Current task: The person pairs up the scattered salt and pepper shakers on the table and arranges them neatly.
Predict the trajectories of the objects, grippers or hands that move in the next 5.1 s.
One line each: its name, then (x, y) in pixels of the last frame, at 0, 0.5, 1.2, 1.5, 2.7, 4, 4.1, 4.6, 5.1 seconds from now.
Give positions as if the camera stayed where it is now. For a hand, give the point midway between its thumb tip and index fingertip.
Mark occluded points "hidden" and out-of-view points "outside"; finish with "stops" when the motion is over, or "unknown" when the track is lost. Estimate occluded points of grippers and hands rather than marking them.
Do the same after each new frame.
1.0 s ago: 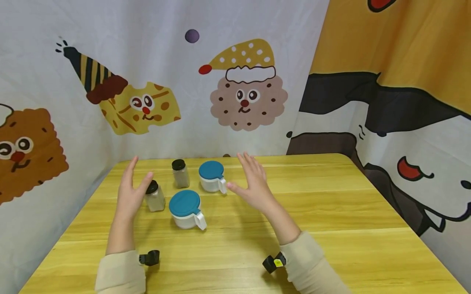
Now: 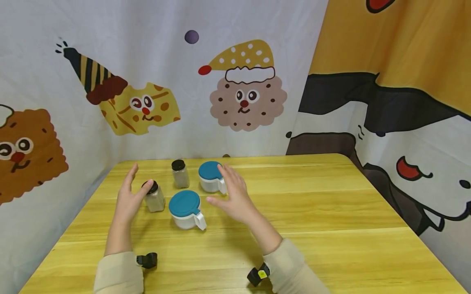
right hand: (213, 181) (203, 189) (199, 196) (196, 198) (188, 202) stops

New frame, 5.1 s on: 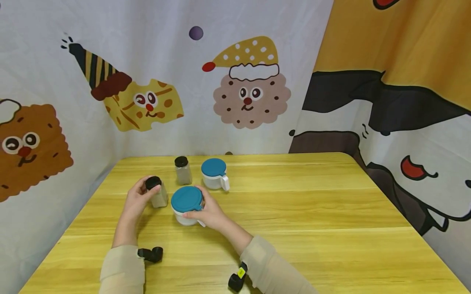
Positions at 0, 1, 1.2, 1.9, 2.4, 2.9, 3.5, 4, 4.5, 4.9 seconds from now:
glass shaker with black cap: (157, 192) (157, 190) (157, 189) (160, 185) (163, 183) (166, 180) (172, 180) (179, 181) (184, 182) (189, 183)
white seasoning cup with blue lid: (188, 205) (191, 202) (194, 200) (196, 195) (199, 192) (201, 190) (208, 189) (214, 189) (218, 191) (224, 191)
left hand: (157, 182) (156, 180) (156, 179) (159, 174) (163, 172) (167, 170) (173, 170) (181, 171) (186, 172) (192, 173)
right hand: (189, 199) (193, 195) (195, 193) (197, 188) (201, 185) (204, 183) (211, 182) (217, 182) (220, 185) (227, 185)

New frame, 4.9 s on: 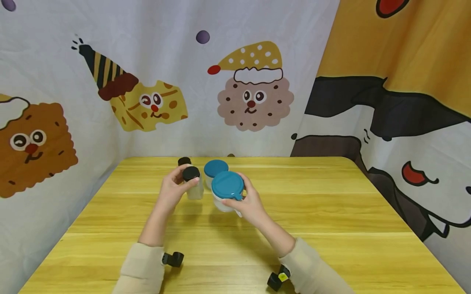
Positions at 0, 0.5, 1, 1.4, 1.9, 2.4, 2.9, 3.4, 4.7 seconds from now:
glass shaker with black cap: (193, 183) (198, 184) (206, 186) (213, 187) (223, 188) (235, 188) (244, 188) (252, 188) (273, 193)
white seasoning cup with blue lid: (227, 191) (235, 191) (244, 191) (252, 190) (263, 191) (271, 190) (280, 191) (293, 192) (313, 194)
left hand: (196, 173) (202, 174) (210, 178) (218, 179) (230, 180) (240, 179) (250, 179) (259, 180) (281, 185)
right hand: (230, 186) (238, 186) (247, 186) (256, 185) (266, 186) (274, 186) (284, 187) (298, 187) (317, 189)

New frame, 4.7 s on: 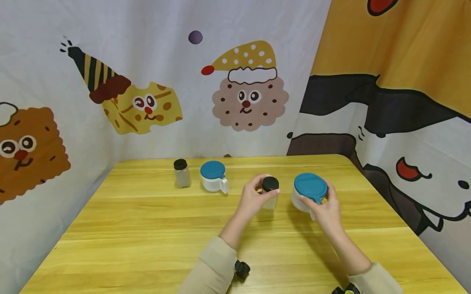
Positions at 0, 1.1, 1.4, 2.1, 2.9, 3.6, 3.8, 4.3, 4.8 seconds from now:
glass shaker with black cap: (269, 193) (279, 197) (280, 198) (281, 200) stops
white seasoning cup with blue lid: (309, 193) (313, 198) (313, 198) (312, 201) stops
left hand: (278, 185) (288, 188) (288, 188) stops
right hand: (314, 187) (318, 192) (318, 192) stops

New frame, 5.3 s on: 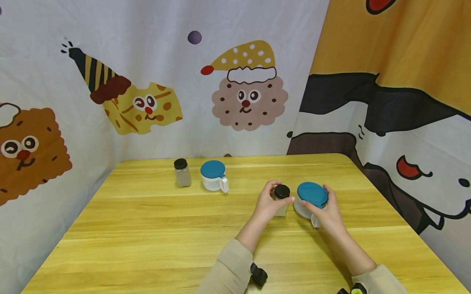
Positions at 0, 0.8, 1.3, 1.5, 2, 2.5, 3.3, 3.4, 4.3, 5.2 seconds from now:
left hand: (290, 190) (287, 187) (282, 184) (279, 184) (272, 181) (264, 176) (249, 171) (247, 170) (226, 163) (205, 156)

